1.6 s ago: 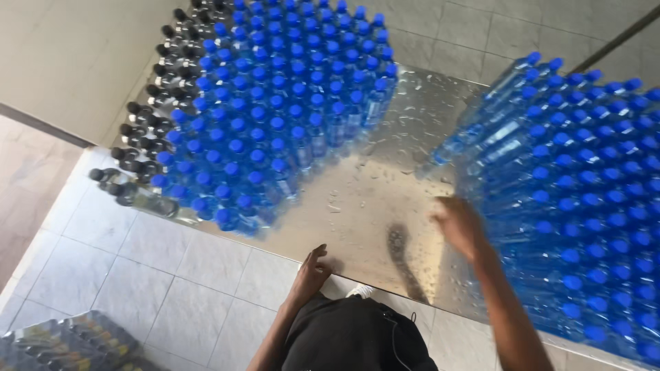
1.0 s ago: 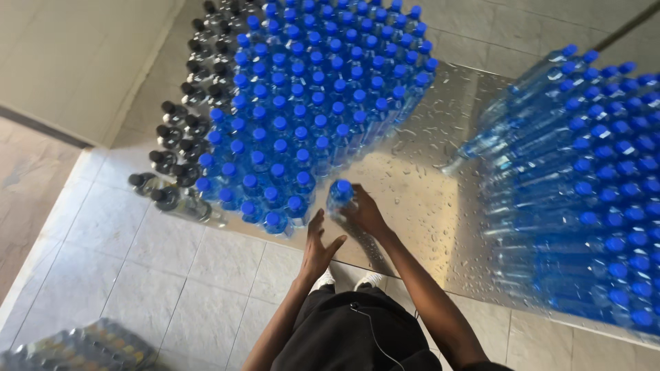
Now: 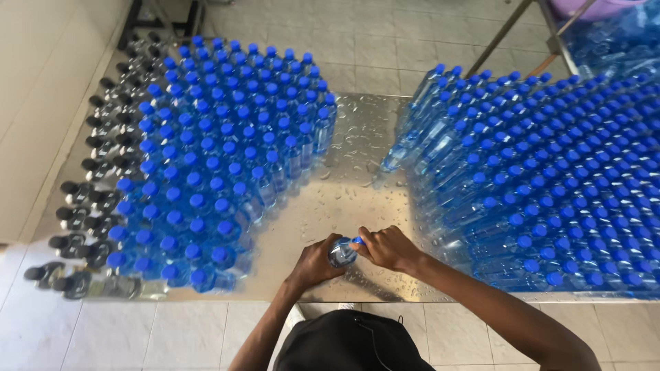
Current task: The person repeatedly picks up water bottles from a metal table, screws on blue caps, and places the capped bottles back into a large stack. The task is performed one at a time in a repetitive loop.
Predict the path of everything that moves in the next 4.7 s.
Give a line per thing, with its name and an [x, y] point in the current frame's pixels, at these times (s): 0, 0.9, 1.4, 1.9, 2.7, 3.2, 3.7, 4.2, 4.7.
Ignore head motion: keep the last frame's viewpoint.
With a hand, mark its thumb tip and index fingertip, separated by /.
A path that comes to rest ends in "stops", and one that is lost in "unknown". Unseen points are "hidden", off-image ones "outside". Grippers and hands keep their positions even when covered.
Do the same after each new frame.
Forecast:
blue-capped water bottle: [343, 253] [358, 262] [352, 262] [344, 259] [439, 266] [473, 237] hidden hidden hidden
blue-capped water bottle: hidden hidden hidden hidden hidden hidden [264, 195] [276, 207] [333, 255]
left hand: [346, 270]/[344, 238] [360, 277]/[364, 247] [355, 285]/[361, 255] [344, 258]/[361, 246] [440, 284]/[438, 246] [374, 277]/[369, 255] [300, 290]/[292, 270] [286, 300]/[277, 283] [346, 277]/[334, 252]
right hand: [355, 244]/[365, 241] [374, 271]/[380, 245] [366, 265]/[374, 249] [379, 259]/[388, 272] [445, 258]/[448, 252] [477, 222]/[485, 219] [337, 235]/[335, 213] [264, 208]/[275, 184] [342, 259]/[355, 220]

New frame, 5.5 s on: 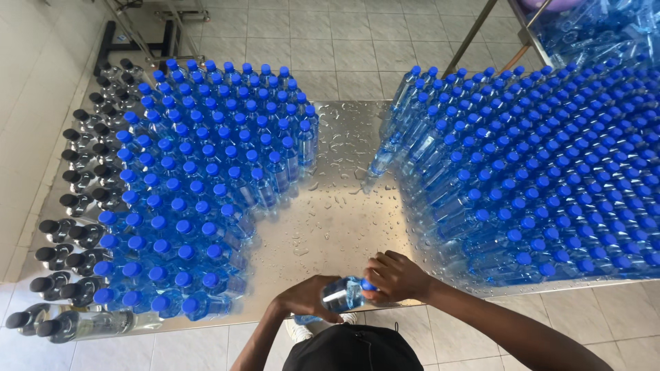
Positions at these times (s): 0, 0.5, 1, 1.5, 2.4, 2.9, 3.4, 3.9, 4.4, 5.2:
blue-capped water bottle: [340, 296] [345, 277] [388, 283] [468, 257] hidden hidden hidden hidden hidden hidden
blue-capped water bottle: [223, 283] [223, 283] hidden hidden [224, 290] [278, 290] [286, 294] [286, 283] [289, 278] [302, 275]
left hand: [342, 321]/[349, 296] [345, 282]/[351, 264] [391, 296]/[396, 270] [411, 286]/[408, 252] [239, 345]/[235, 341] [303, 304]/[272, 275] [301, 298]/[285, 290] [298, 289]/[285, 282] [302, 284]/[288, 273] [320, 294]/[311, 258]
right hand: [364, 293]/[368, 276] [381, 259]/[384, 277] [425, 273]/[428, 279] [474, 249]/[482, 241] [222, 306]/[229, 275] [284, 312]/[288, 285] [308, 254]/[305, 243] [320, 255]/[319, 249] [316, 249]/[314, 242] [316, 266]/[323, 248]

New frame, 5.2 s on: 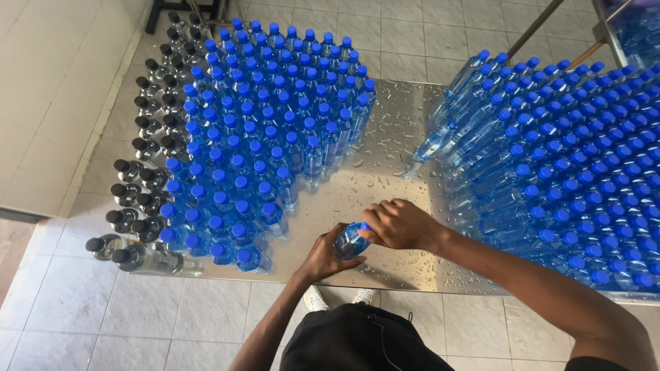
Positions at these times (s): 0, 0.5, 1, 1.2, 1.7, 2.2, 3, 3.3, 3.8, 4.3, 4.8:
blue-capped water bottle: [350, 242] [357, 283] [415, 252] [439, 261] [455, 297] [457, 279] [512, 271] [516, 262] hidden hidden hidden
blue-capped water bottle: [250, 259] [250, 259] [250, 259] [250, 259] [250, 259] [250, 259] [250, 259] [250, 259] [250, 259] [288, 271] [357, 255]
left hand: [361, 264]/[355, 229] [359, 305]/[373, 287] [405, 271]/[403, 240] [434, 283]/[428, 252] [460, 324]/[458, 291] [448, 291]/[466, 277] [508, 292]/[500, 256] [429, 288]/[421, 259] [278, 295]/[269, 289] [307, 282]/[277, 257] [365, 274]/[356, 242]
right hand: [361, 237]/[367, 221] [392, 278]/[394, 261] [442, 238]/[445, 251] [460, 261]/[456, 246] [478, 308]/[478, 288] [479, 295]/[490, 308] [520, 272]/[527, 288] [499, 270]/[508, 285] [276, 279]/[277, 249] [285, 289]/[291, 262] [381, 247]/[370, 231]

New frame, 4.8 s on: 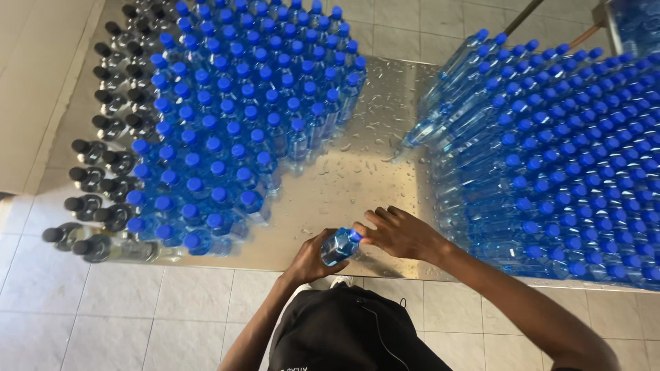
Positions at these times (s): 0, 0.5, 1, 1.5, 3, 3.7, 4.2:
blue-capped water bottle: [338, 247] [350, 239] [377, 247] [362, 260] [475, 282] [462, 187] [428, 69]
left hand: [346, 264]/[339, 230] [351, 251]/[360, 228] [367, 260]/[375, 229] [358, 278]/[364, 245] [459, 301]/[473, 262] [362, 255]/[353, 233] [315, 300]/[301, 281]
right hand: [364, 238]/[353, 222] [385, 232]/[395, 240] [403, 247]/[407, 239] [383, 256]/[392, 241] [483, 292]/[492, 287] [472, 184]/[477, 175] [437, 52]/[445, 45]

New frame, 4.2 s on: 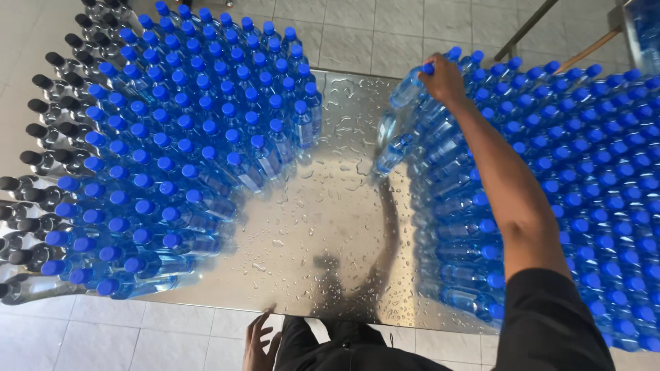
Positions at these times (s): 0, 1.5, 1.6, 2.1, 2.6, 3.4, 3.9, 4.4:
blue-capped water bottle: [409, 89] [424, 79] stops
small uncapped water bottle: [393, 155] [274, 204] [250, 207] [241, 211] stops
blue-capped water bottle: hidden [281, 144] [281, 144] [272, 158] [292, 235] [300, 262] [289, 263] [266, 273]
left hand: [280, 334]/[268, 312] [270, 310]/[264, 291] [264, 310]/[259, 292] [243, 312]/[242, 292] [301, 275]/[280, 235] [316, 260]/[306, 253] [312, 283]/[298, 243] [291, 294]/[287, 245]
right hand: [417, 72]/[426, 64] [280, 214]/[268, 188] [255, 219]/[243, 192] [269, 167]/[276, 131] [295, 238]/[312, 205] [359, 264]/[362, 252] [343, 262]/[344, 247] [290, 281]/[279, 257]

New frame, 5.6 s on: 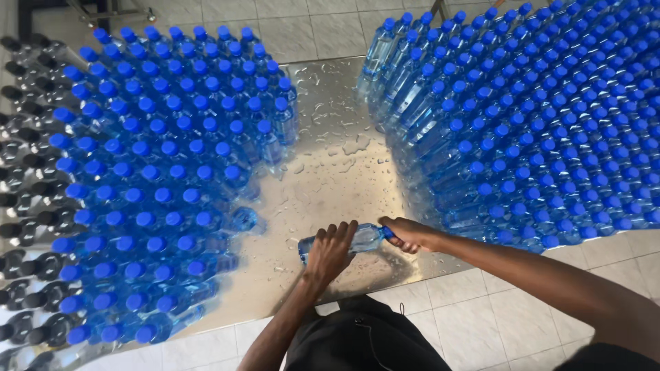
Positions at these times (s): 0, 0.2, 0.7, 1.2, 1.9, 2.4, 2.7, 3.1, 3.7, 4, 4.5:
blue-capped water bottle: [345, 242] [370, 240] [369, 174] [376, 74] hidden hidden hidden hidden hidden hidden hidden
blue-capped water bottle: [269, 144] [269, 144] [269, 144] [269, 144] [282, 125] [306, 205] [314, 222] [321, 250] [331, 288] [327, 248] [345, 238]
left hand: [352, 253]/[353, 227] [376, 258]/[366, 226] [381, 189]/[359, 164] [339, 256]/[307, 233] [303, 279]/[282, 256] [335, 228]/[291, 190] [340, 238]/[314, 206] [339, 268]/[326, 232] [347, 303]/[349, 268] [332, 252]/[338, 233] [353, 246]/[354, 221]
right hand: [376, 218]/[392, 237] [387, 227]/[395, 221] [374, 160]/[372, 154] [381, 57]/[383, 45] [277, 136]/[289, 107] [311, 218]/[326, 176] [330, 237]/[340, 190] [340, 242]/[341, 220] [360, 269]/[360, 257] [363, 228]/[376, 245] [379, 206]/[389, 228]

